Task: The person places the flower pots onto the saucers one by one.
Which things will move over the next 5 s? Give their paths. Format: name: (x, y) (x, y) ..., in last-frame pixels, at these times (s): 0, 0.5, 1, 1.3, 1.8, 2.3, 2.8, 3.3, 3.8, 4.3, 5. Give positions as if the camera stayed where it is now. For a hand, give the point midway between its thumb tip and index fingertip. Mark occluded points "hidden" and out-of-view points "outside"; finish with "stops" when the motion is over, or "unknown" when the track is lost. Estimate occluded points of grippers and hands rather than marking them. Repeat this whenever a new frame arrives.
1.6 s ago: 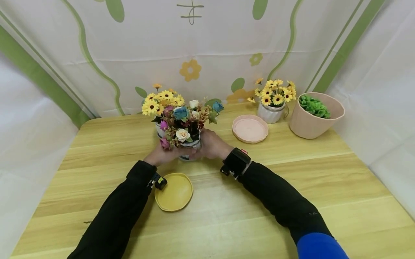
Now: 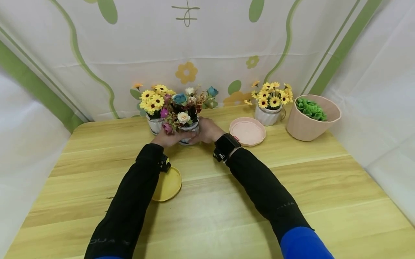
yellow saucer: (164, 183) (164, 183) (164, 183) (164, 183) (164, 183) (164, 183) (161, 177) (162, 181) (168, 179) (174, 178) (193, 171)
left hand: (190, 121) (190, 119) (190, 120) (181, 126) (179, 154) (168, 180) (165, 178) (170, 178) unknown
right hand: (190, 134) (192, 135) (194, 136) (196, 134) (208, 133) (233, 132) (257, 119) (267, 111) (272, 109) (269, 97) (268, 101)

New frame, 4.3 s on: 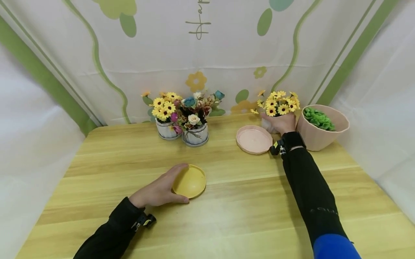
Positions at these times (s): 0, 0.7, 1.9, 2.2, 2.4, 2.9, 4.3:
yellow saucer: (188, 181) (202, 181) (216, 181) stops
ribbed white pot of yellow daisies: (277, 112) (276, 112) (268, 126) (265, 128) (263, 130) (259, 131) (257, 141)
pink saucer: (254, 140) (254, 140) (240, 151) (236, 153) (233, 153) (227, 152) (221, 149)
left hand: (188, 182) (203, 181) (217, 180) stops
right hand: (276, 106) (275, 110) (262, 122) (259, 125) (256, 127) (251, 130) (246, 141)

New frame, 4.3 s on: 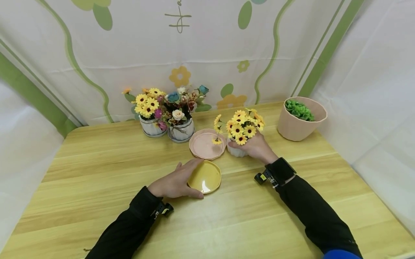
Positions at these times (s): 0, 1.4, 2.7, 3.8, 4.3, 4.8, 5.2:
yellow saucer: (204, 177) hidden (204, 178) (203, 182) (202, 183) (199, 182) (191, 182)
ribbed white pot of yellow daisies: (241, 134) (234, 151) (216, 156) (201, 165) (200, 165) (196, 164) (186, 164)
right hand: (232, 134) (223, 154) (206, 156) (192, 171) (191, 175) (188, 176) (178, 175)

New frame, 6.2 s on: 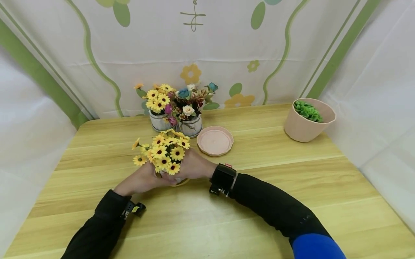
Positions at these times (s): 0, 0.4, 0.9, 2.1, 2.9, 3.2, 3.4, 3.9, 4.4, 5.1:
yellow saucer: (174, 173) (167, 170) (162, 165) (149, 154) (147, 148) stops
ribbed white pot of yellow daisies: (167, 157) (159, 154) (153, 151) (141, 141) (140, 136) stops
left hand: (176, 173) (169, 168) (162, 165) (144, 157) (144, 146) (140, 148) (139, 157) (167, 167) (184, 155) (189, 148)
right hand: (159, 169) (150, 165) (144, 161) (130, 145) (132, 138) (147, 133) (154, 135) (183, 139) (239, 105) (328, 86)

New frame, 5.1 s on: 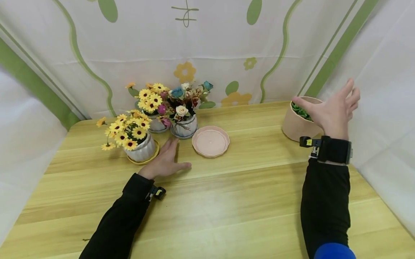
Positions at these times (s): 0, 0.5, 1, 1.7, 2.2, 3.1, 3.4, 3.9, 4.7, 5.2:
pink saucer: (211, 142) (211, 142) (211, 142) (211, 142) (211, 142) (212, 142) (212, 144) (208, 154) (202, 174) (198, 181)
left hand: (183, 150) (184, 146) (183, 142) (181, 133) (183, 136) (200, 142) (199, 143) (195, 152) (188, 171) (184, 178)
right hand: (327, 85) (319, 98) (312, 106) (315, 106) (315, 105) (314, 105) (314, 105) (313, 106) (313, 106) (307, 108)

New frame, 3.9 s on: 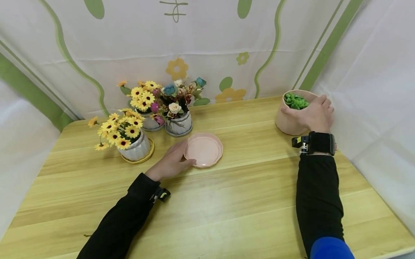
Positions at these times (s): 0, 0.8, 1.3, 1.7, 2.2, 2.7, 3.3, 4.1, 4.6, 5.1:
pink saucer: (203, 150) (196, 171) (193, 178) (193, 178) (192, 178) (192, 179) (193, 178) (192, 179) (192, 179) (191, 183)
pink pot with green plant: (300, 113) (299, 113) (295, 114) (286, 114) (272, 114) (257, 116) (234, 123) (208, 138) (197, 152) (188, 169)
left hand: (190, 149) (183, 169) (179, 176) (179, 176) (179, 176) (179, 176) (178, 177) (179, 178) stops
right hand: (306, 99) (306, 99) (300, 102) (292, 101) (276, 101) (259, 105) (236, 111) (210, 126) (200, 138) (188, 156)

